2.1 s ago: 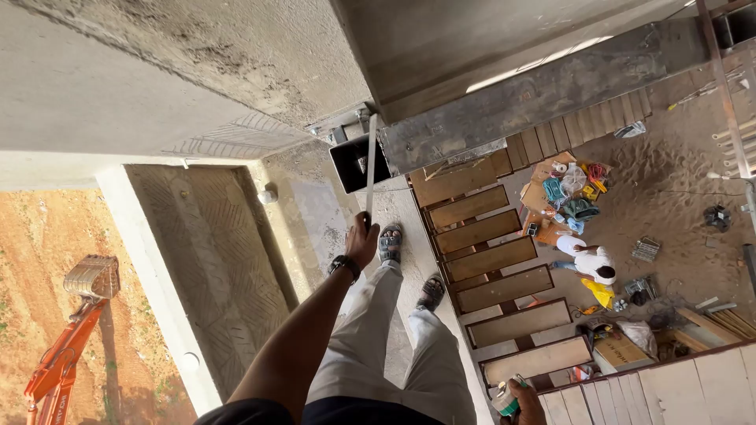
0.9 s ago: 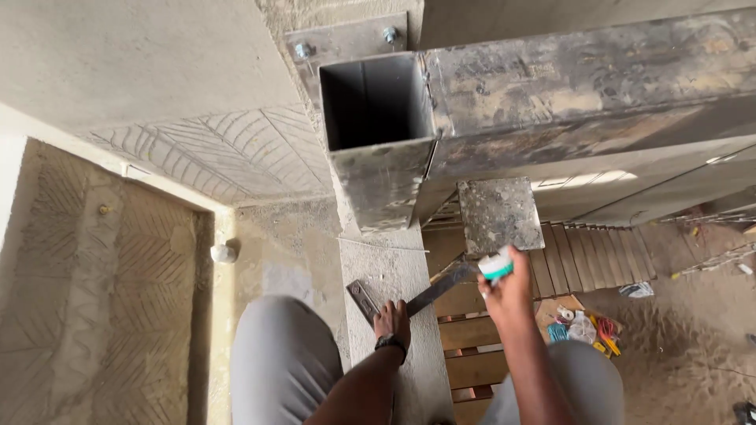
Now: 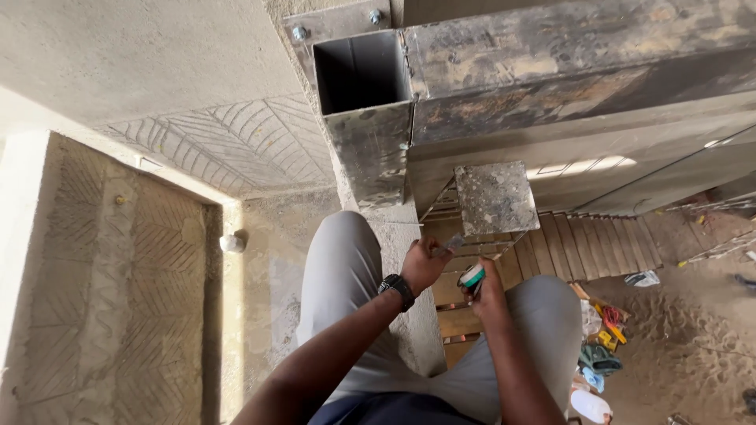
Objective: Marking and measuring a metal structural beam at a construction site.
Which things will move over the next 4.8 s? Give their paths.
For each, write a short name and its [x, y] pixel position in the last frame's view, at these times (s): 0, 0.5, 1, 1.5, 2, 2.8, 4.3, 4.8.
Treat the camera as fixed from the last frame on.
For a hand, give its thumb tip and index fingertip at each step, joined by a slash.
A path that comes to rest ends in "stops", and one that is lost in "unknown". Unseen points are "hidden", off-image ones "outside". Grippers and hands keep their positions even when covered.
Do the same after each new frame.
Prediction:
steel try square: [449, 247] [435, 275] [435, 275] [426, 286] [429, 275] [482, 242] [435, 81] [423, 84]
green and white tape measure: [472, 277] [430, 321] [431, 325] hidden hidden [407, 345] stops
long white chalk stick: hidden hidden hidden hidden hidden [480, 289] [521, 91] [510, 128]
left hand: [451, 252]/[436, 247] [413, 240]/[400, 226] [422, 264]/[406, 247] [386, 286]/[358, 300] [381, 278]/[362, 291] [422, 240]/[416, 247] [488, 113]/[486, 63] [475, 129]/[472, 106]
right hand: [482, 256]/[473, 265] [417, 323]/[431, 305] [419, 333]/[434, 311] unknown

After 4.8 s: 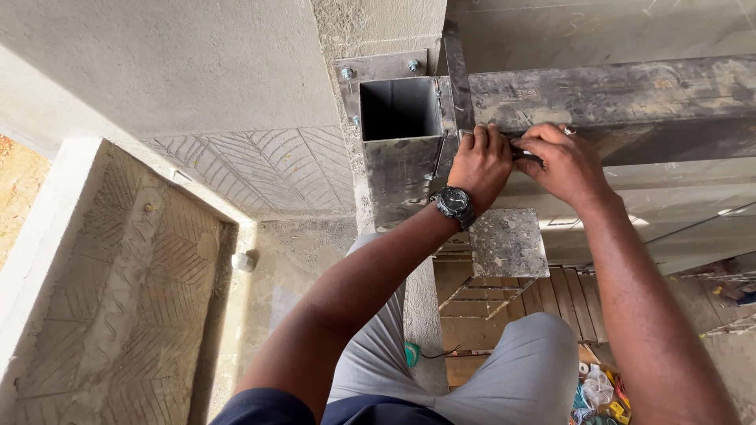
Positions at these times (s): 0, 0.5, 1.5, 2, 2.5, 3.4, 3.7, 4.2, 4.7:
steel try square: [462, 104] [486, 107] [472, 104] stops
long white chalk stick: [528, 157] [554, 152] [545, 151] [542, 150] [544, 150] [550, 150] [555, 149] [555, 159] [539, 296]
left hand: [497, 156]/[495, 136] [525, 159]/[530, 140] [510, 153]/[512, 129] [508, 151]/[512, 125] [513, 151]/[514, 126] [520, 148]/[522, 123] [527, 156]/[523, 130] [520, 156]/[522, 128] [523, 162]/[521, 130]
right hand: [517, 169]/[517, 146] [552, 167]/[550, 144] [546, 159]/[536, 139] [540, 161]/[533, 137] [538, 161]/[533, 138] [541, 158]/[538, 140] [543, 160]/[541, 141] [542, 167]/[541, 142] [551, 277]/[551, 261]

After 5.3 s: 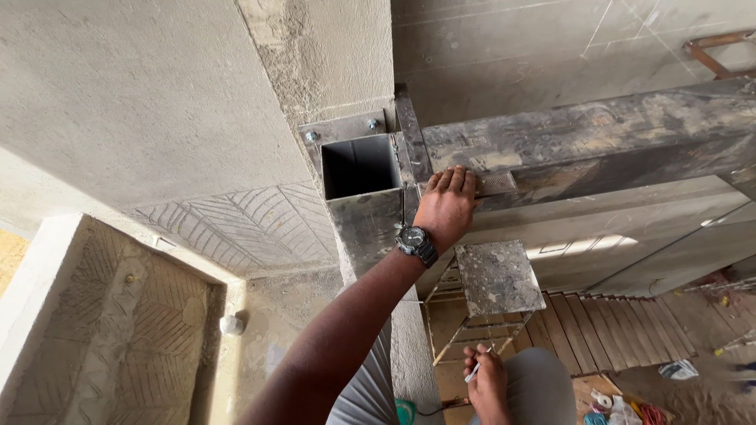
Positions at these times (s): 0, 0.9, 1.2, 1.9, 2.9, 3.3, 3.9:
steel try square: [416, 149] [416, 149] [415, 148] [418, 147] [432, 160] [403, 110] [424, 149]
long white chalk stick: [475, 371] [478, 366] [477, 364] [437, 137] hidden hidden hidden
left hand: [477, 201]/[467, 170] [476, 201]/[468, 170] [475, 199]/[467, 169] [472, 191]/[469, 168] [479, 194]/[481, 174] [478, 193]/[481, 183] [472, 188]/[469, 162]
right hand: [480, 352]/[479, 345] [481, 353]/[483, 343] [481, 352]/[483, 340] [435, 139]/[437, 130] [403, 119]/[402, 113] [417, 157]/[419, 157] [417, 111]/[412, 113]

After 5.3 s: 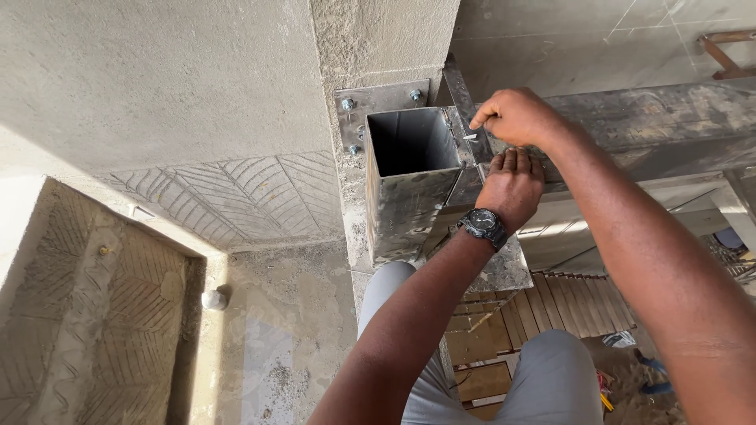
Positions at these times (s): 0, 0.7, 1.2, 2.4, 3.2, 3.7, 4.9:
steel try square: [470, 122] [471, 121] [480, 132] [477, 134] [474, 125] [479, 162] [410, 325]
long white chalk stick: [472, 137] [512, 121] stops
short white chalk piece: hidden [485, 98] hidden hidden [516, 117] hidden hidden
left hand: [528, 177]/[526, 152] [530, 176]/[528, 152] [530, 178]/[530, 152] [537, 178]/[534, 154] [532, 177]/[530, 154] [515, 235]/[535, 215] [311, 331]/[314, 336]
right hand: [483, 120]/[472, 120] [495, 101]/[497, 98] [452, 99]/[455, 95] [459, 94]/[454, 95] [534, 132]/[524, 125] [490, 325]/[480, 320] [403, 373]/[402, 358]

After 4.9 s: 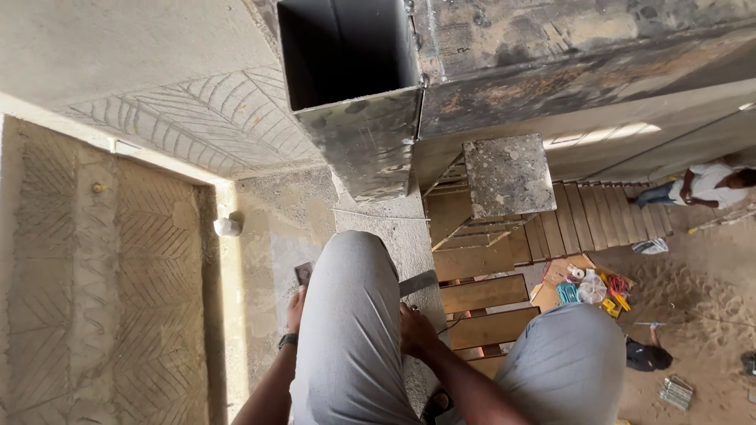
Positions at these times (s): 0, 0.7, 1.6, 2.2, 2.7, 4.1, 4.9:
steel try square: [411, 284] [423, 294] stops
green and white tape measure: hidden [408, 319] [451, 302] [459, 249] [549, 95] [553, 100] [555, 97]
left hand: [306, 288]/[312, 290] [327, 283]/[326, 281] [434, 298]/[417, 232] [315, 245]/[312, 205] [249, 120]/[242, 123] [291, 128]/[283, 124] [302, 131]/[291, 131]
right hand: [404, 332]/[405, 316] [396, 325]/[403, 300] [425, 279]/[433, 230] [580, 206]/[581, 195] outside outside outside

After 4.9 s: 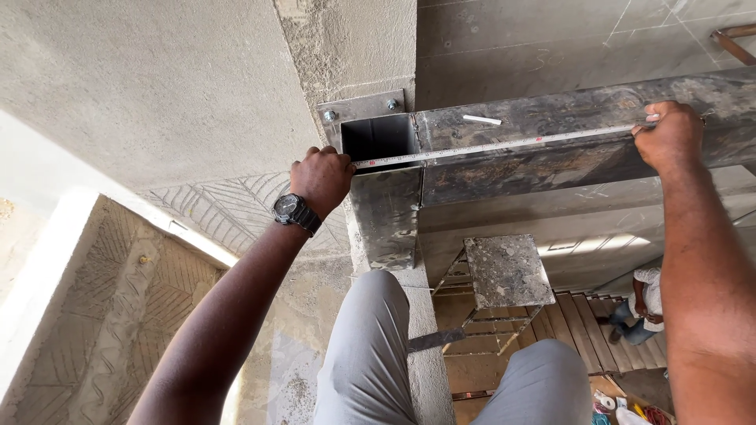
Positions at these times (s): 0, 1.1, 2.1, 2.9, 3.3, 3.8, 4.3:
green and white tape measure: [484, 148] [500, 141] [493, 144] stops
short white chalk piece: [648, 124] [687, 163] [690, 129] [684, 170] [665, 158] [654, 133] [650, 134]
left hand: [353, 168]/[345, 171] [351, 160]/[343, 160] [346, 163]/[338, 163] stops
right hand: [634, 129]/[649, 111] [682, 166]/[706, 155] [696, 132]/[700, 122] [687, 177]/[689, 169] [669, 163]/[671, 156] [656, 134]/[660, 127] [656, 136]/[655, 130]

